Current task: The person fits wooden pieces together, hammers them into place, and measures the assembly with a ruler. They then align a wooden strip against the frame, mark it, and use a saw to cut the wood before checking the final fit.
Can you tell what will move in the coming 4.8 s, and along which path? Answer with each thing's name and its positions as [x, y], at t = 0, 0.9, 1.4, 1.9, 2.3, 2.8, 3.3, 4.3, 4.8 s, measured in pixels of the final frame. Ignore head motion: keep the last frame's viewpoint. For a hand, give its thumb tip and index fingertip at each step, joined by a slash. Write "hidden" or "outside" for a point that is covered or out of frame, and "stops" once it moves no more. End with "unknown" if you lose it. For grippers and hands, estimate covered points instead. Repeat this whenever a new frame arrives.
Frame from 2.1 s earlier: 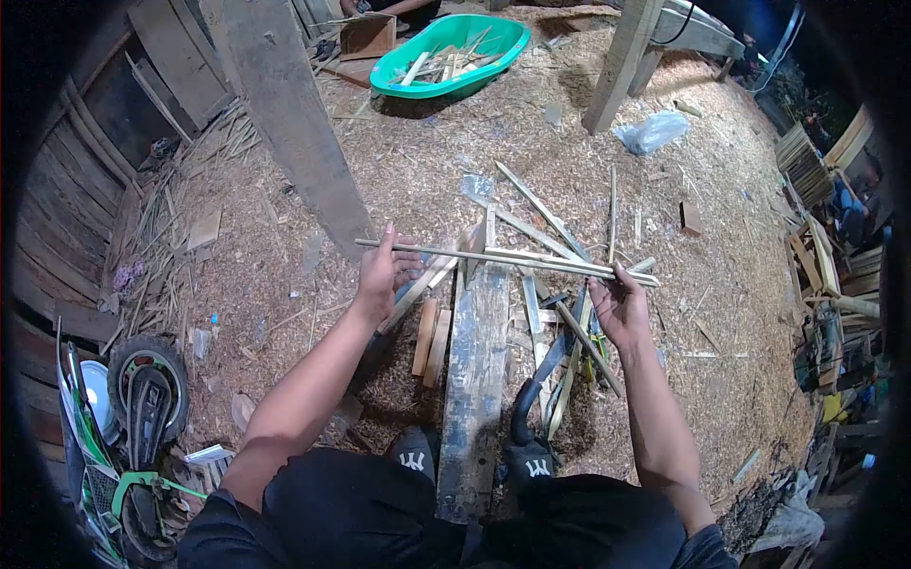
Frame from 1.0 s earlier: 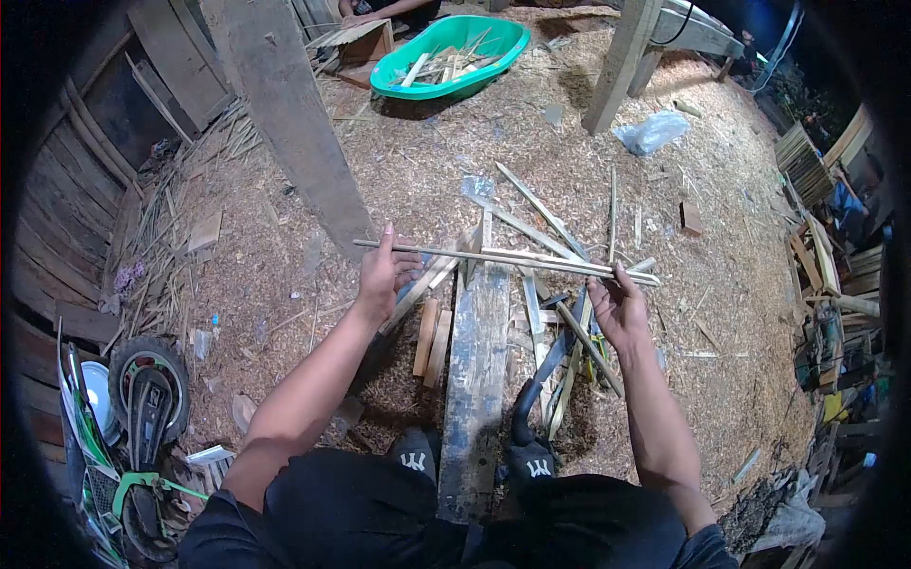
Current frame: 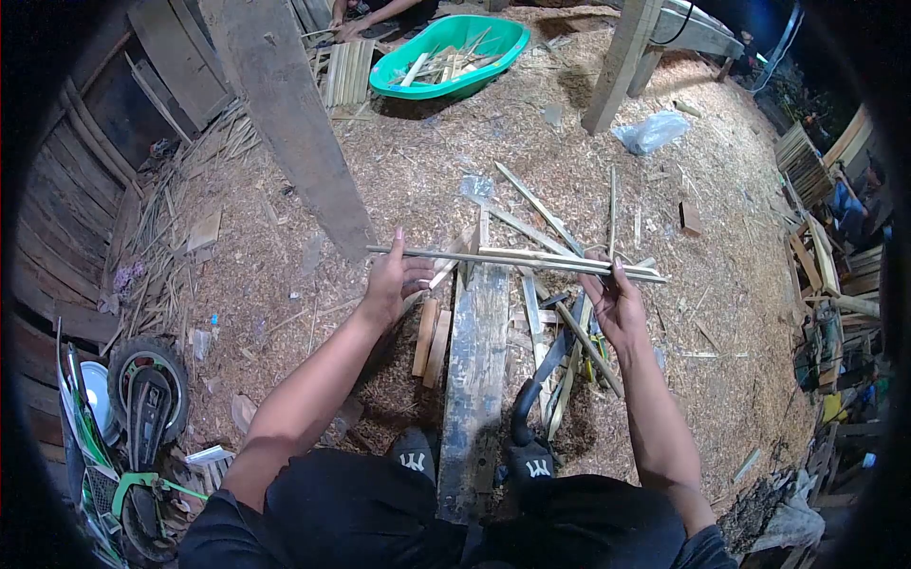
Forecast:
long thin wooden strip: [517, 262] [503, 295] [490, 314] [486, 310] [496, 313] stops
left hand: [400, 233]/[425, 258] [413, 273]/[426, 282] [389, 295]/[394, 299] [421, 301]/[418, 277] [410, 275]/[410, 256] [193, 276]/[200, 199] unknown
right hand: [619, 261]/[601, 257] [589, 300]/[577, 291] [597, 314]/[585, 318] [572, 303]/[575, 290] [553, 268]/[563, 244] [698, 170]/[692, 127] unknown

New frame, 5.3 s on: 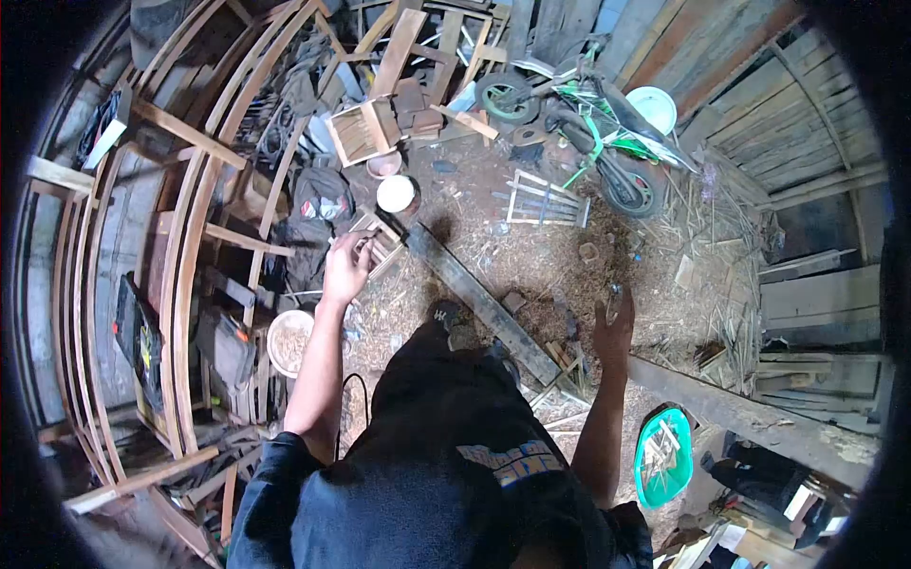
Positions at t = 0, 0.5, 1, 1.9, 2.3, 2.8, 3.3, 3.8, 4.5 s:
left hand: [368, 246]/[368, 236] [351, 304]/[349, 302] [342, 304]/[338, 296] [277, 255]/[278, 247] [269, 232]/[273, 231] [255, 227]/[255, 221] [286, 194]/[284, 185] [363, 112]/[359, 104] [410, 109]/[413, 103]
right hand: [598, 304]/[628, 286] [603, 311]/[626, 288] [592, 313]/[615, 290] [484, 228]/[504, 199] [418, 186]/[443, 161] [412, 148]/[435, 123] [451, 119]/[475, 100] [517, 75]/[529, 64] [505, 105]/[513, 98]

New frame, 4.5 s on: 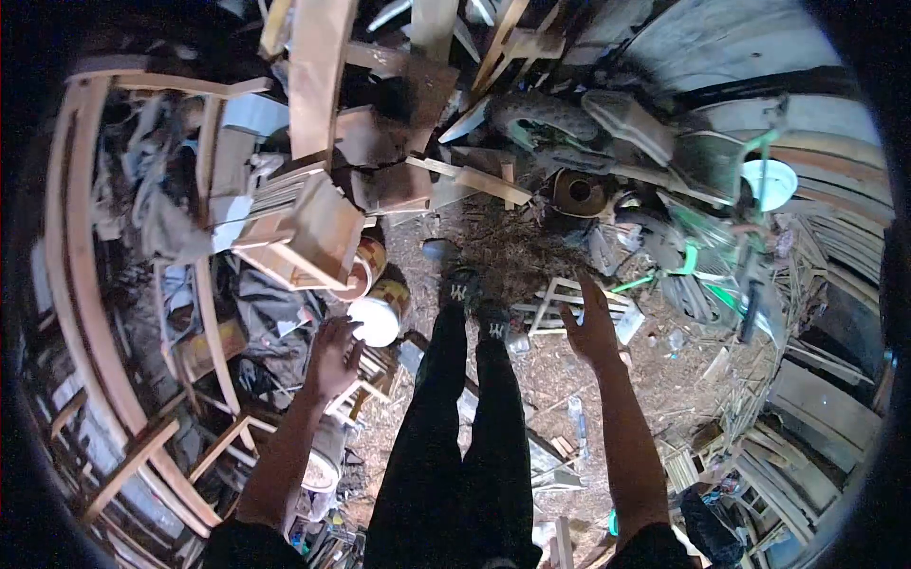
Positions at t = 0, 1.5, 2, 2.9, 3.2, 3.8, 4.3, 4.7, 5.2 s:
cross-shaped wooden scrap assembly: [477, 181] [504, 229] [511, 237] [515, 226] [518, 231] [510, 230] [518, 224] [537, 221] [537, 221]
short flat wooden slat: hidden hidden [484, 244] [493, 241] [492, 245] [453, 234] [449, 239] [460, 246] [487, 265]
left hand: [358, 343]/[359, 323] [453, 234]/[455, 225] [466, 255]/[460, 254] [477, 263]/[470, 256] [473, 260]/[468, 264] [452, 257]/[441, 258] [438, 252]/[433, 253] [443, 256]/[441, 251] [465, 263]/[467, 256]
right hand: [562, 308]/[584, 274] [513, 237]/[514, 231] [505, 254]/[518, 253] [479, 263]/[472, 267] [472, 278]/[471, 274] [487, 264]/[483, 268] [512, 255]/[505, 264] [520, 262]/[527, 270] [516, 267]/[511, 268]

